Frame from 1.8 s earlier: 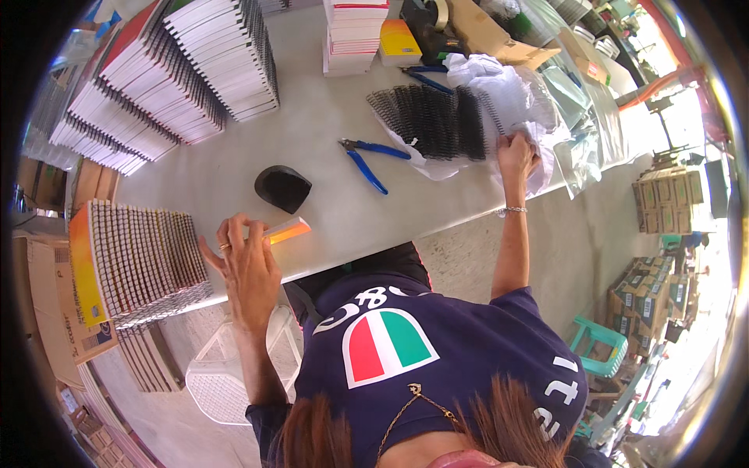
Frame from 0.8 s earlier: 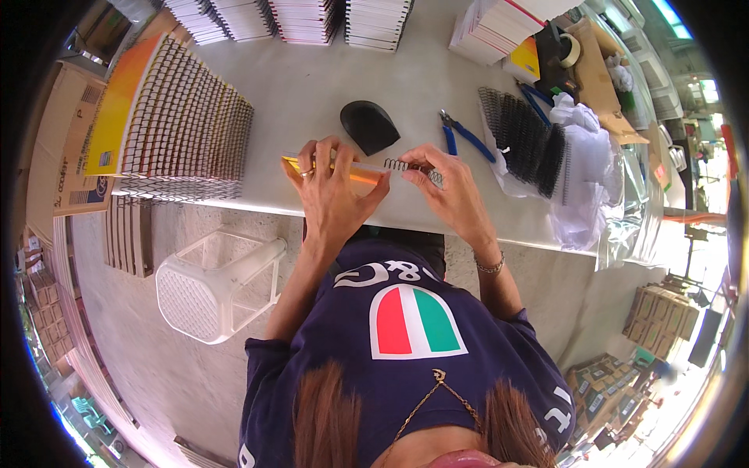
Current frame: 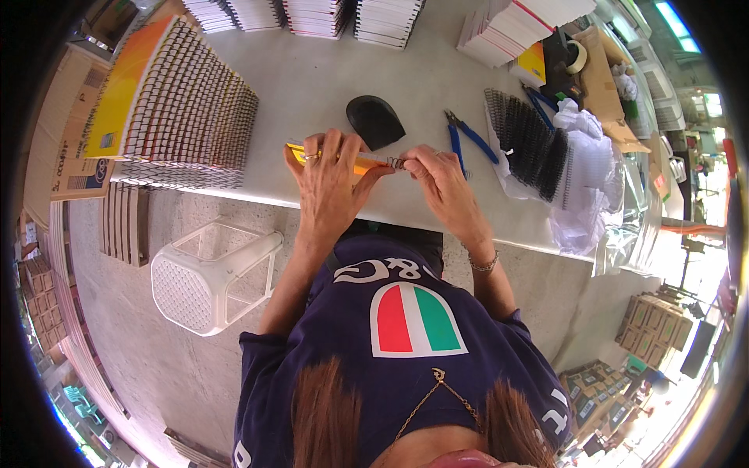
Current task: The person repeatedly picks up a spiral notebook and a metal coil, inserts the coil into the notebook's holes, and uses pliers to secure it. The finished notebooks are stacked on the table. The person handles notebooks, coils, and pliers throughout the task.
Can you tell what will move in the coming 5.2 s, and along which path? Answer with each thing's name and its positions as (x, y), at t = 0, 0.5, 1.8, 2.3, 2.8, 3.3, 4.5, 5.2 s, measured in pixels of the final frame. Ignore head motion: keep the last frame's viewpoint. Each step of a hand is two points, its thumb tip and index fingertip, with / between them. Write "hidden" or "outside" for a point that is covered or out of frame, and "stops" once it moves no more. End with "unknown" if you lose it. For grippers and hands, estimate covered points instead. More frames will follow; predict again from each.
yellow-orange notebook: (342, 161) (338, 161) (338, 168) (347, 173) (351, 171) (351, 175) (362, 173) (359, 173)
black spiral coil: (424, 167) (428, 163) (425, 206) (428, 219) (427, 210) (423, 221) (423, 213) (429, 208)
black rubber pad: (374, 122) (374, 122) (393, 164) (402, 160) (410, 154) (385, 184) (415, 184) (422, 182)
left hand: (385, 169)/(359, 149) (358, 165)/(318, 134) (355, 178)/(314, 139) (365, 184)/(327, 146) (369, 185)/(325, 129) (368, 189)/(326, 136) (373, 186)/(338, 139) (368, 180)/(335, 142)
right hand: (405, 168)/(407, 162) (397, 163)/(398, 156) (391, 170)/(393, 154) (400, 184)/(410, 163) (419, 171)/(417, 155) (418, 216)/(389, 177) (417, 202)/(411, 177) (424, 198)/(418, 182)

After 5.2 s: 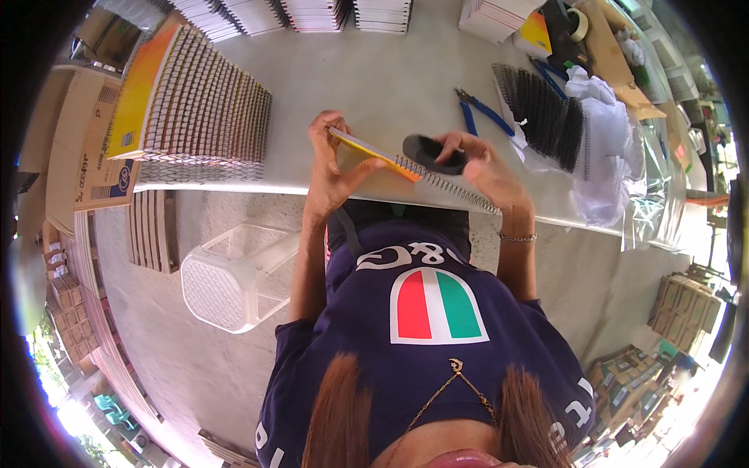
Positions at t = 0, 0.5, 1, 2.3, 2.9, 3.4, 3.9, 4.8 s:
yellow-orange notebook: (374, 156) (360, 158) (350, 157) (369, 138) (376, 127) (379, 123) (384, 121) (90, 101)
black spiral coil: (447, 184) hidden hidden (384, 131) (383, 108) (381, 108) (374, 105) (91, 75)
black rubber pad: (433, 153) (412, 175) (403, 170) (401, 97) stops
blue-handled pliers: (477, 111) (477, 111) (477, 111) (477, 111) (424, 138) (371, 166) (383, 184) (466, 112)
left hand: (384, 162)/(348, 127) (376, 168)/(356, 138) (364, 168)/(349, 140) (362, 137)/(334, 112) (346, 132)/(339, 126) (344, 137)/(341, 126) (343, 148)/(342, 130) unknown
right hand: (439, 171)/(434, 159) (418, 186)/(424, 173) (410, 183)/(410, 168) (419, 118)/(442, 78) (415, 158)/(431, 117) (366, 186)/(366, 144) (382, 169)/(363, 164) (459, 117)/(464, 97)

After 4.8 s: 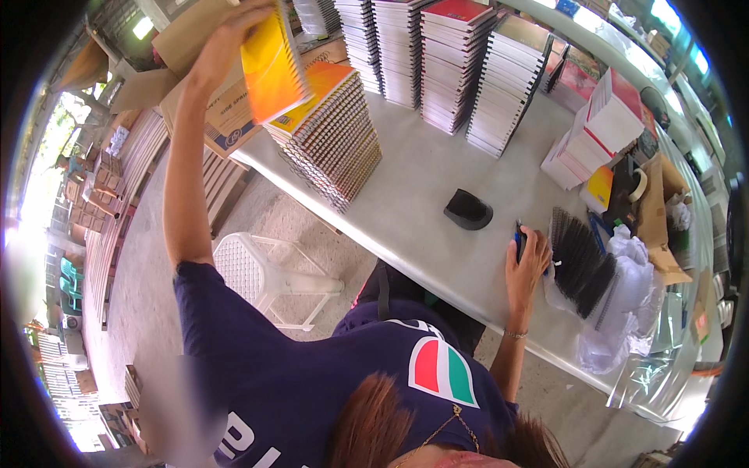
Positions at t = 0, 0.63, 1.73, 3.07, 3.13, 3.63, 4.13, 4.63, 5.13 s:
yellow-orange notebook: (274, 66) (322, 90) (310, 91) stops
black spiral coil: (294, 53) (336, 98) (324, 103) stops
yellow-orange notebook: (599, 186) (599, 186) (620, 207) (455, 230) (460, 234) (462, 217) (453, 215) (452, 216) (460, 209)
black spiral coil: (607, 308) (607, 308) (607, 308) (605, 278) (604, 273) (553, 238) (500, 258) (501, 259) (504, 252)
left hand: (270, 7)/outside (361, 65)/(378, 77) (261, 172)/(311, 140) (432, 225)/(436, 197) (440, 230)/(436, 200) (464, 245)/(453, 226) (466, 248)/(457, 228) (467, 249)/(457, 228) (455, 230)/(455, 207)
right hand: (514, 244)/(525, 229) (521, 246)/(532, 233) (610, 223)/(613, 218) (598, 282)/(608, 272) (595, 276)/(607, 265) (571, 243)/(578, 236) (486, 253)/(488, 243) (490, 255)/(486, 249) (482, 243)/(486, 239)

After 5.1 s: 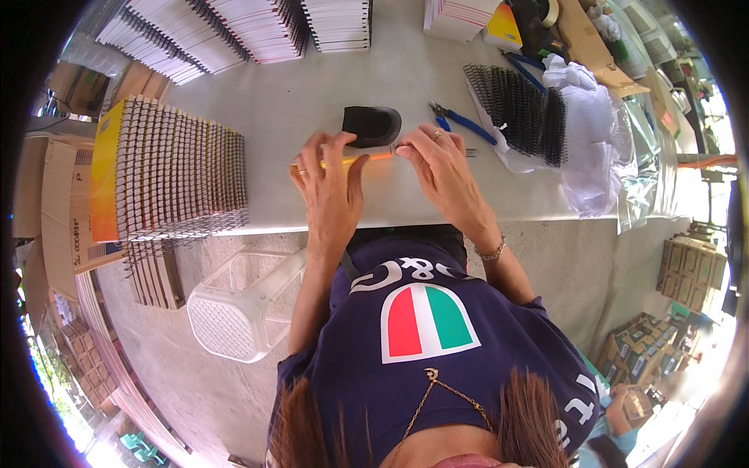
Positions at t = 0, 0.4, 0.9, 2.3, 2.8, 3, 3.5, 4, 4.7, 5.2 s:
black rubber pad: (371, 126) (371, 126) (370, 126) (374, 193) (362, 186) (362, 157) (361, 175) (342, 169) (359, 116) (359, 116)
blue-handled pliers: (456, 122) (456, 122) (456, 122) (456, 122) (456, 122) (456, 122) (456, 122) (456, 122) (451, 125) (362, 195)
yellow-orange notebook: (349, 158) (349, 154) (324, 164) (325, 174) (321, 171) (331, 170) (327, 174) (322, 171) (349, 156) (352, 156)
black spiral coil: (433, 151) (438, 142) (406, 171) hidden (406, 198) (389, 186) (381, 193) (371, 194) (358, 142) (359, 144)
left hand: (363, 159)/(347, 138) (366, 159)/(331, 138) (353, 173)/(317, 147) (352, 181)/(306, 156) (353, 184)/(307, 157) (354, 181)/(308, 153) (332, 180)/(301, 137) (328, 181)/(308, 138) (328, 166)/(317, 154) (329, 169)/(322, 159)
right hand: (402, 156)/(404, 148) (404, 148)/(400, 137) (385, 141)/(394, 111) (386, 201)/(351, 155) (378, 210)/(343, 164) (370, 179)/(351, 141) (364, 194)/(336, 149) (351, 193)/(323, 151) (444, 135)/(457, 102) (375, 210)/(367, 164)

